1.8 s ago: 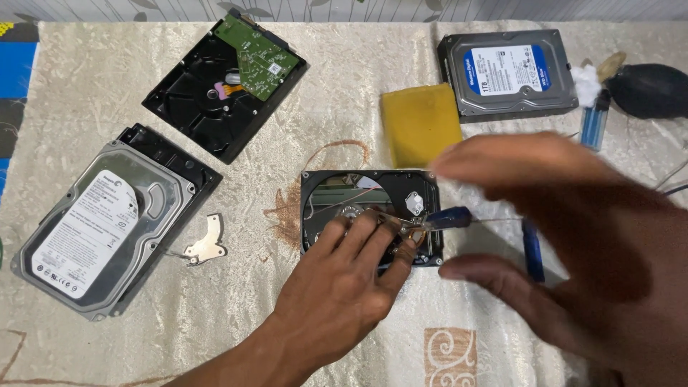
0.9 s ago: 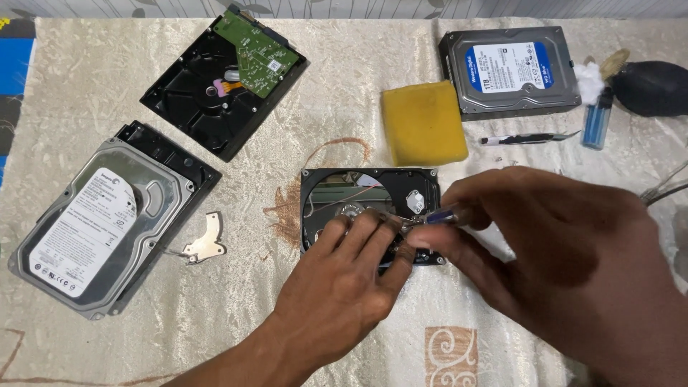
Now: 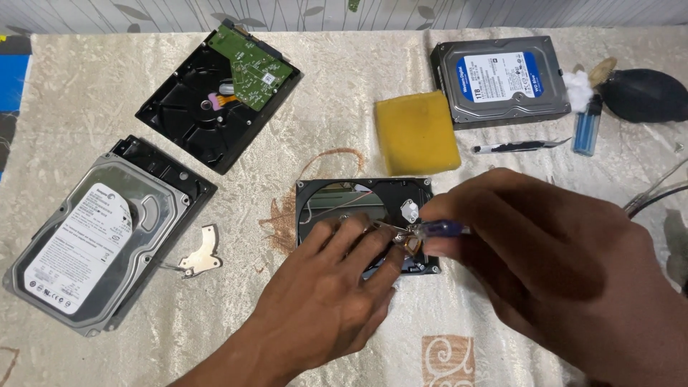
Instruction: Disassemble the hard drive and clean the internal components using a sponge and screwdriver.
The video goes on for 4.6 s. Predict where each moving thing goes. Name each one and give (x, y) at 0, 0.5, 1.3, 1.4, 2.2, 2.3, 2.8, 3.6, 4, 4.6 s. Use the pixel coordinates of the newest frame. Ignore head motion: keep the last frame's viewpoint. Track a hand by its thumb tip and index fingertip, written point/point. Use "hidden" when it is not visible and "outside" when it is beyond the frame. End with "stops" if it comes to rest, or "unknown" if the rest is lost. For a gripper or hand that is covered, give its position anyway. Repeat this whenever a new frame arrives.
screwdriver with translucent dark blue handle: (434, 229) (431, 231) (423, 217) (423, 213) (421, 213) (421, 214) (423, 213) (422, 216) (423, 218) (425, 222)
open hard drive with exposed platter: (367, 226) (364, 228) (355, 224) (356, 225) (352, 223) (350, 224) (350, 224) (354, 228) (356, 230) (362, 231)
left hand: (394, 290)/(400, 246) (377, 254)/(383, 234) (406, 229)/(408, 211) (420, 233)/(410, 218) (418, 238)/(416, 203) (424, 238)/(414, 205) (419, 242)/(425, 166) (421, 239)/(428, 172) (441, 251)/(432, 186) (437, 253)/(432, 185)
right hand: (431, 239)/(439, 214) (421, 256)/(453, 199) (398, 258)/(419, 173) (390, 243)/(431, 203) (390, 250)/(410, 188) (401, 242)/(424, 212) (408, 256)/(407, 163) (400, 249)/(403, 172) (409, 247)/(393, 253) (394, 247)/(408, 210)

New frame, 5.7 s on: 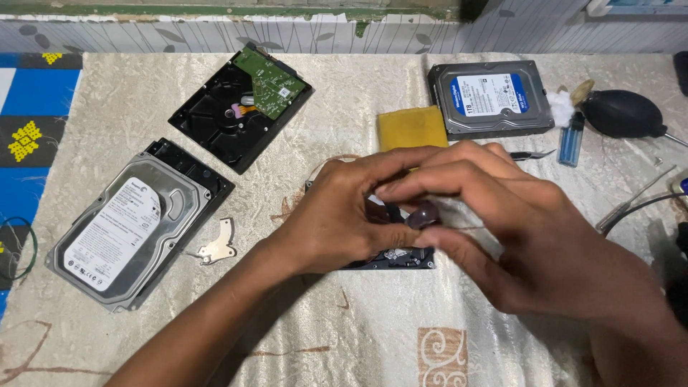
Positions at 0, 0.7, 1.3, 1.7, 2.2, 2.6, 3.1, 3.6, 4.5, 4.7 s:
left hand: (428, 243)/(440, 157) (422, 236)/(443, 167) (423, 248)/(442, 160) (427, 240)/(436, 173) (414, 246)/(442, 168) (425, 236)/(436, 168) (427, 258)/(437, 169) (377, 239)/(370, 235) (378, 223)/(371, 216) (378, 223)/(374, 216)
right hand: (420, 242)/(399, 192) (439, 210)/(409, 222) (443, 218)/(408, 223) (400, 265)/(401, 198) (440, 219)/(392, 229) (404, 236)/(403, 193) (465, 239)/(394, 225) (423, 241)/(410, 194) (434, 220)/(413, 219) (483, 237)/(408, 241)

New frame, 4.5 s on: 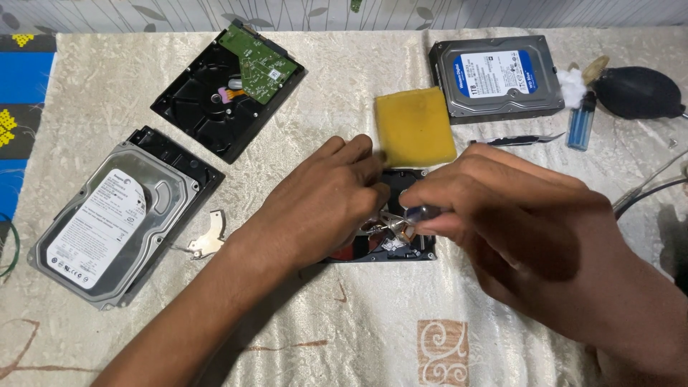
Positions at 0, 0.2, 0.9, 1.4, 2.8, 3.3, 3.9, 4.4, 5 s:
left hand: (373, 212)/(365, 204) (373, 211)/(368, 204) (382, 233)/(378, 209) (383, 217)/(384, 209) (395, 240)/(395, 211) (403, 248)/(414, 210) (402, 251)/(401, 226) (402, 246)/(409, 214) (405, 247)/(395, 227)
right hand: (429, 209)/(406, 209) (482, 227)/(401, 233) (491, 248)/(384, 221) (435, 222)/(383, 203) (406, 240)/(385, 193) (400, 228)/(389, 194) (440, 197)/(393, 209) (400, 225)/(384, 193) (413, 243)/(384, 218)

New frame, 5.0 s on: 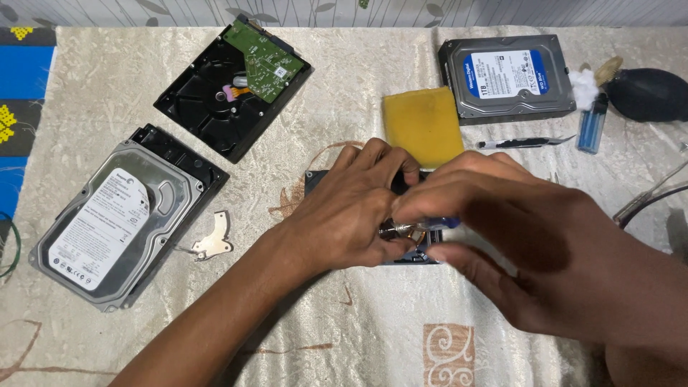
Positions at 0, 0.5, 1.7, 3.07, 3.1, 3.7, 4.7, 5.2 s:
left hand: (415, 251)/(404, 230) (414, 254)/(421, 222) (420, 249)/(424, 221) (422, 253)/(420, 227) (424, 255)/(420, 226) (416, 250)/(419, 230) (416, 251)/(418, 216) (419, 253)/(420, 228)
right hand: (433, 255)/(401, 227) (499, 224)/(395, 250) (415, 232)/(437, 202) (420, 256)/(440, 200) (412, 250)/(447, 211) (430, 269)/(430, 181) (461, 276)/(412, 206) (454, 236)/(445, 216)

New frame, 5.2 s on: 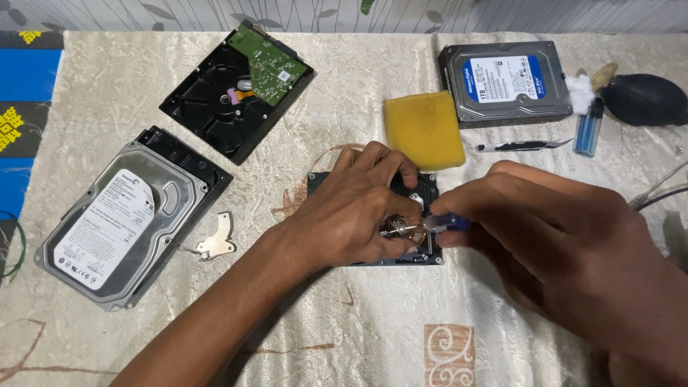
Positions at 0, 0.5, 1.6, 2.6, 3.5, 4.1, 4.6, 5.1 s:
screwdriver with translucent dark blue handle: (437, 224) (422, 229) (418, 226) (433, 227) (436, 228) (441, 227) (467, 220) (548, 206)
left hand: (415, 252)/(417, 228) (415, 251)/(413, 226) (413, 252)/(417, 230) (411, 253)/(415, 232) (412, 255)/(415, 232) (409, 263)/(392, 234) (404, 250)/(415, 230) (391, 247)/(415, 200)
right hand: (448, 233)/(439, 213) (478, 239)/(424, 243) (480, 213)/(433, 236) (428, 262)/(444, 209) (475, 242)/(423, 220) (485, 228)/(418, 210) (502, 208)/(446, 199) (582, 207)/(562, 162)

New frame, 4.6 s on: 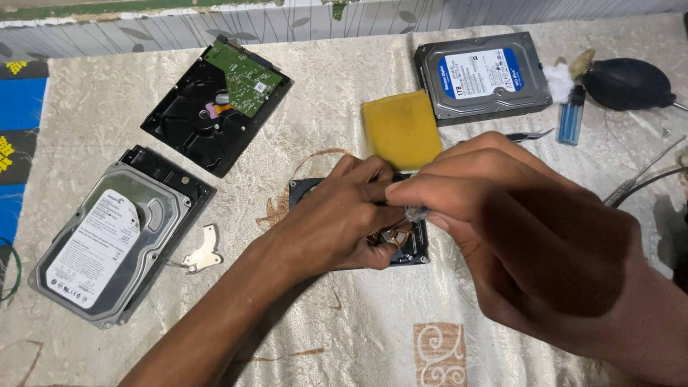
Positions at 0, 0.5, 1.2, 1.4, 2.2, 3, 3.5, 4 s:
screwdriver with translucent dark blue handle: (416, 214) (505, 195) hidden hidden hidden hidden hidden (485, 203)
left hand: (387, 247)/(396, 227) (371, 245)/(391, 197) (361, 246)/(361, 181) (355, 243)/(361, 180) (356, 241)/(370, 194) (362, 242)/(374, 201) (384, 237)/(364, 183) (401, 258)/(367, 182)
right hand: (449, 200)/(395, 195) (534, 194)/(516, 150) (405, 243)/(415, 216) (394, 254)/(409, 225) (392, 245)/(403, 231) (393, 240)/(405, 232) (403, 246)/(409, 242) (489, 220)/(432, 184)

